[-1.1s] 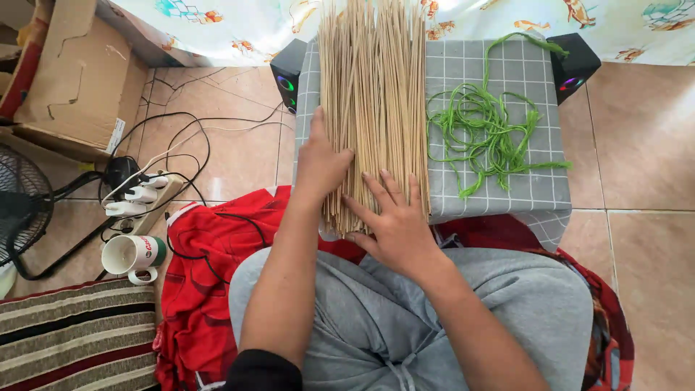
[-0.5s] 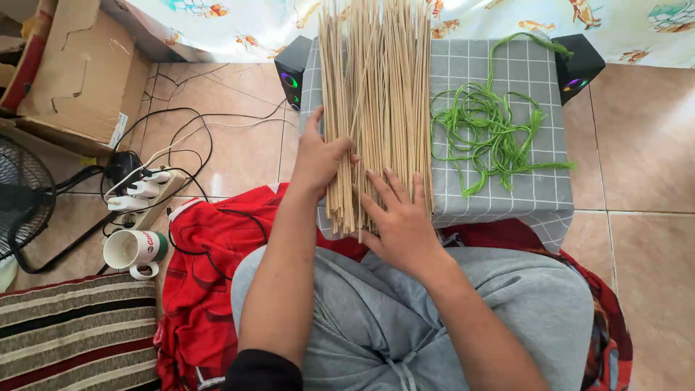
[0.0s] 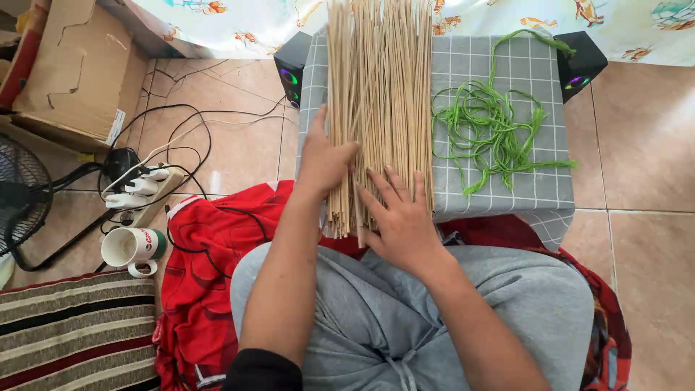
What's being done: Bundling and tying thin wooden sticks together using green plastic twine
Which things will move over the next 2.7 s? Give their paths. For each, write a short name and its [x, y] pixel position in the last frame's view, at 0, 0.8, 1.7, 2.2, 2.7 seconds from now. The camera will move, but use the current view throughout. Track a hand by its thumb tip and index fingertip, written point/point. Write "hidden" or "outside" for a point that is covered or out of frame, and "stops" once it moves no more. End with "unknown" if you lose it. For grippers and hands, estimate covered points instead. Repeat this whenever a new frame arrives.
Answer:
bunch of thin wooden sticks: [341, 113] [333, 88] [320, 76] [286, 81] [221, 99]
left hand: [359, 150]/[327, 108] [354, 122]/[341, 106] [385, 145]/[365, 109] [389, 144]/[375, 108] [332, 126]/[319, 106]
right hand: [362, 228]/[358, 186] [365, 210]/[367, 183] [368, 246]/[388, 165] [388, 218]/[385, 195] [484, 170]/[415, 159]

